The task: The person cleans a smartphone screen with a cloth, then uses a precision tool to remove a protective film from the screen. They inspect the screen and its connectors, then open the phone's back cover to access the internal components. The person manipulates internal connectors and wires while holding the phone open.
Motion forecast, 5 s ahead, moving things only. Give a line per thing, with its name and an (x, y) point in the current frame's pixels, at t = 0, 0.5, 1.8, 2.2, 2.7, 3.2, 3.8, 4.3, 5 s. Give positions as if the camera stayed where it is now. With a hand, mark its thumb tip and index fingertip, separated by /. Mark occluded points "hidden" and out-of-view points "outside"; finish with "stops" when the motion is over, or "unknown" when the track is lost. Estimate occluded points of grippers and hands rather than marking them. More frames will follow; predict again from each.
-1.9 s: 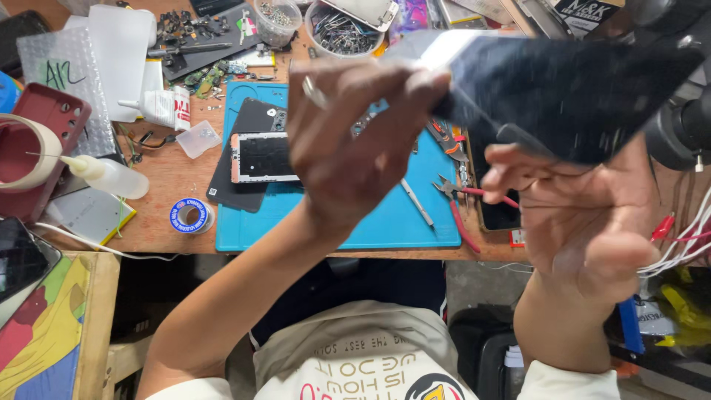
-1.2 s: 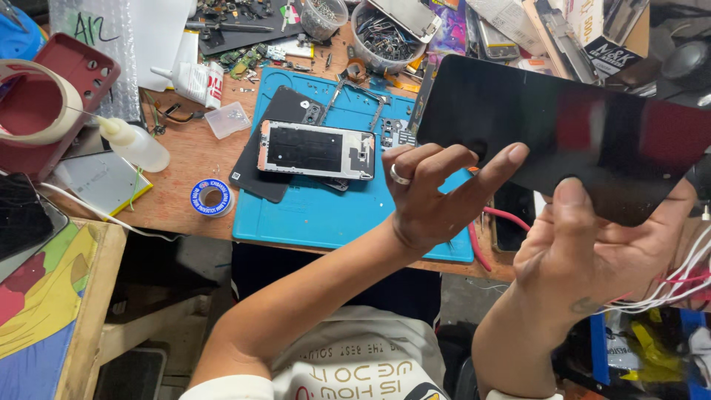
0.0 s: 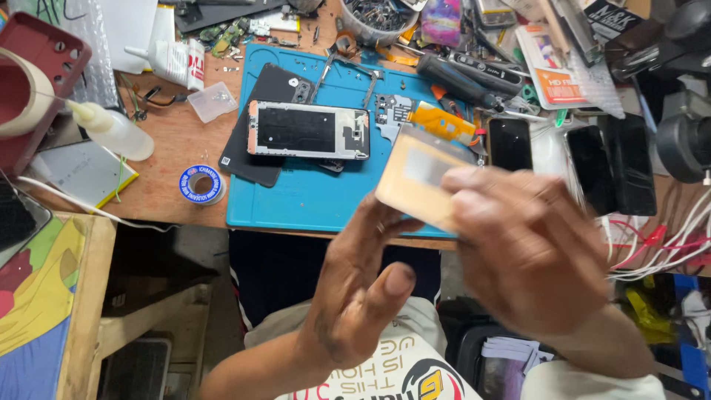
phone display panel with copper back and orange flex cable: (444, 183) (358, 215) (351, 225) (344, 228) (342, 229) stops
silver precision knife: (429, 185) (429, 185) (429, 185) (429, 185) (431, 188) (464, 203) (442, 219) (440, 222) (436, 220)
left hand: (412, 273)/(408, 184) (327, 254)/(355, 251) (361, 267)/(365, 198) (357, 264)/(356, 198) (360, 266)/(358, 201) (366, 267)/(361, 204) (379, 267)/(369, 206) stops
right hand: (457, 208)/(472, 192) (353, 281)/(344, 261) (375, 259)/(381, 186) (436, 198)/(441, 177) (438, 210)/(438, 186) (442, 227)/(460, 212) (409, 241)/(419, 224) stops

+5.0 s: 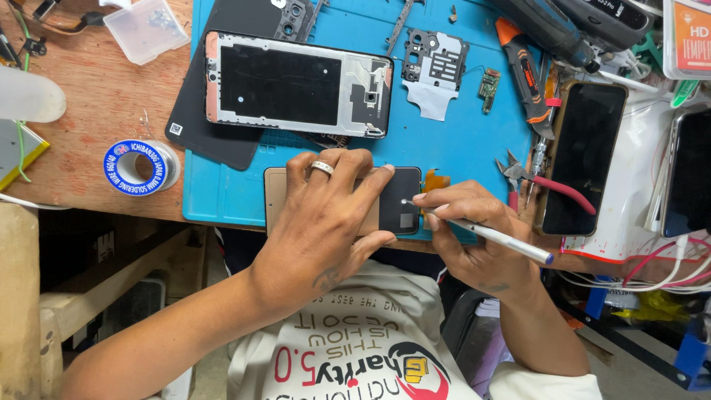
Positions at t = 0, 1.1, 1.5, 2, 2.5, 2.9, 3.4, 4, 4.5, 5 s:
phone display panel with copper back and orange flex cable: (343, 201) (344, 201) (345, 201) (346, 201) (346, 199) (347, 199) (341, 200) (345, 199) (341, 195) (342, 215)
silver precision knife: (483, 230) (479, 229) (479, 230) (476, 237) (472, 238) (462, 249) (581, 224) (478, 155) stops
right hand: (427, 216)/(444, 206) (424, 215)/(439, 206) (424, 216)/(443, 206) (424, 219)/(441, 209) (418, 218)/(432, 206) (413, 224)/(427, 213) (503, 204)/(520, 190) (481, 190)/(505, 147) (380, 245)/(376, 155) (373, 258)/(387, 171)

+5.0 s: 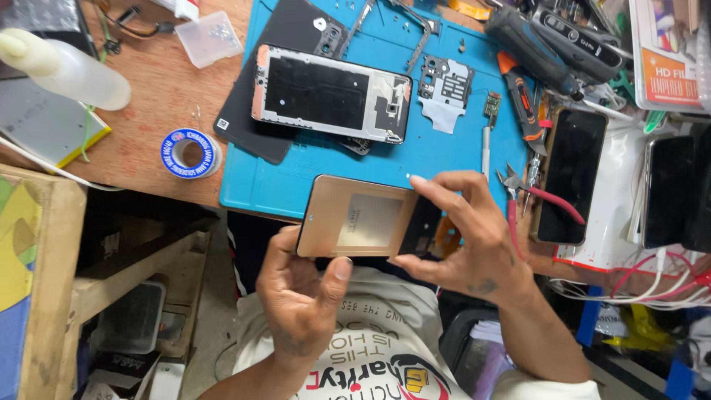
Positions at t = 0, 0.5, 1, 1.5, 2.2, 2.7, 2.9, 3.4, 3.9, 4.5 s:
phone display panel with copper back and orange flex cable: (370, 219) (379, 221) (387, 191) (405, 190) (454, 182) (448, 184) (443, 185) (448, 201) (442, 215) (467, 219)
left hand: (342, 261)/(320, 233) (356, 233)/(348, 228) (366, 186)/(362, 179) (382, 169)/(384, 154) (429, 180)/(430, 146) (427, 177)/(430, 141) (424, 173)/(428, 137) (431, 193)/(428, 146) (427, 202)/(422, 159) (450, 201)/(447, 165)
right hand: (396, 260)/(417, 179) (407, 268)/(419, 215) (415, 256)/(428, 198) (449, 243)/(449, 205) (475, 250)/(492, 214) (473, 249)/(488, 211) (479, 248)/(483, 209) (500, 260)/(487, 215) (500, 263)/(475, 221) (521, 274)/(497, 229)

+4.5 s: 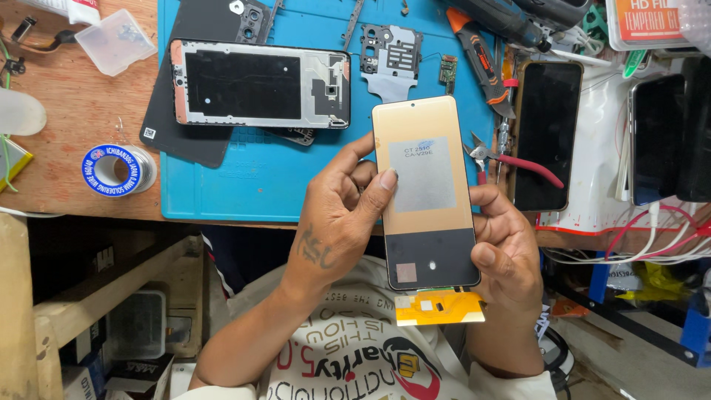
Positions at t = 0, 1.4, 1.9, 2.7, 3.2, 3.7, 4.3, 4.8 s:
phone display panel with copper back and orange flex cable: (425, 191) (412, 176) (413, 173) (432, 199) (521, 172) (506, 228) (508, 236) (499, 227)
left hand: (392, 176)/(393, 135) (399, 184)/(381, 116) (396, 186)/(378, 110) (403, 209)/(408, 166) (363, 209)/(366, 165) (382, 265)/(411, 255) (396, 262)/(415, 271) (396, 261)/(412, 273)
right hand: (484, 245)/(462, 198) (432, 253)/(436, 185) (435, 231)/(435, 186) (477, 274)/(416, 187) (520, 259)/(461, 153) (458, 303)/(477, 176) (449, 300)/(486, 192) (453, 295)/(479, 181)

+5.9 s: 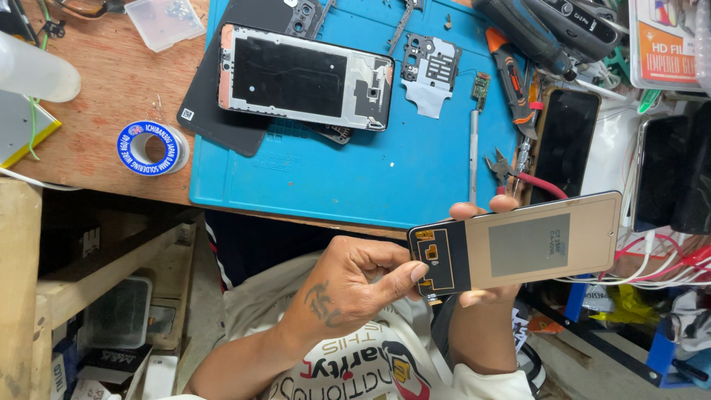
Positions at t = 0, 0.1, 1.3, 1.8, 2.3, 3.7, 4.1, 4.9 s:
phone display panel with copper back and orange flex cable: (515, 244) (512, 242) (490, 225) (486, 225) (485, 223) (543, 170) outside hidden
left hand: (422, 269)/(427, 285) (421, 266)/(427, 279) (412, 246)/(415, 230) (417, 228)/(413, 233) (425, 219)/(415, 229) (435, 261)/(436, 221) (506, 158)/(528, 127) unknown
right hand: (470, 301)/(499, 197) (470, 297)/(497, 194) (435, 255)/(458, 196) (434, 258)/(455, 198) (431, 260)/(451, 197) (452, 247)/(538, 122) (622, 142)/outside unknown

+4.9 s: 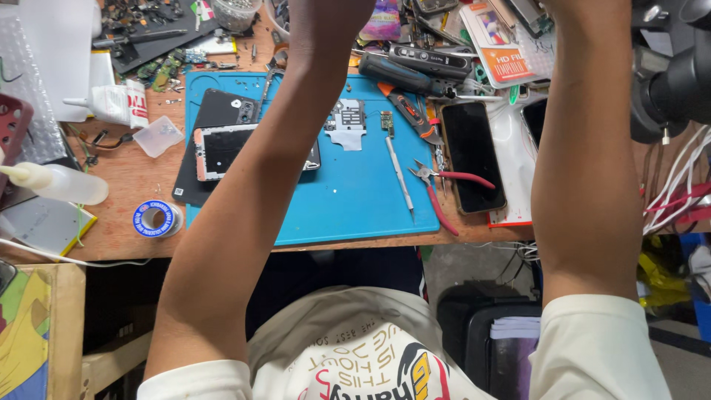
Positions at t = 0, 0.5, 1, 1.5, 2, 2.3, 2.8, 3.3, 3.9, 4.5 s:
phone display panel with copper back and orange flex cable: hidden hidden (392, 121) (401, 157) (405, 162) (409, 147) (393, 125) (389, 120) (397, 120) (398, 119)

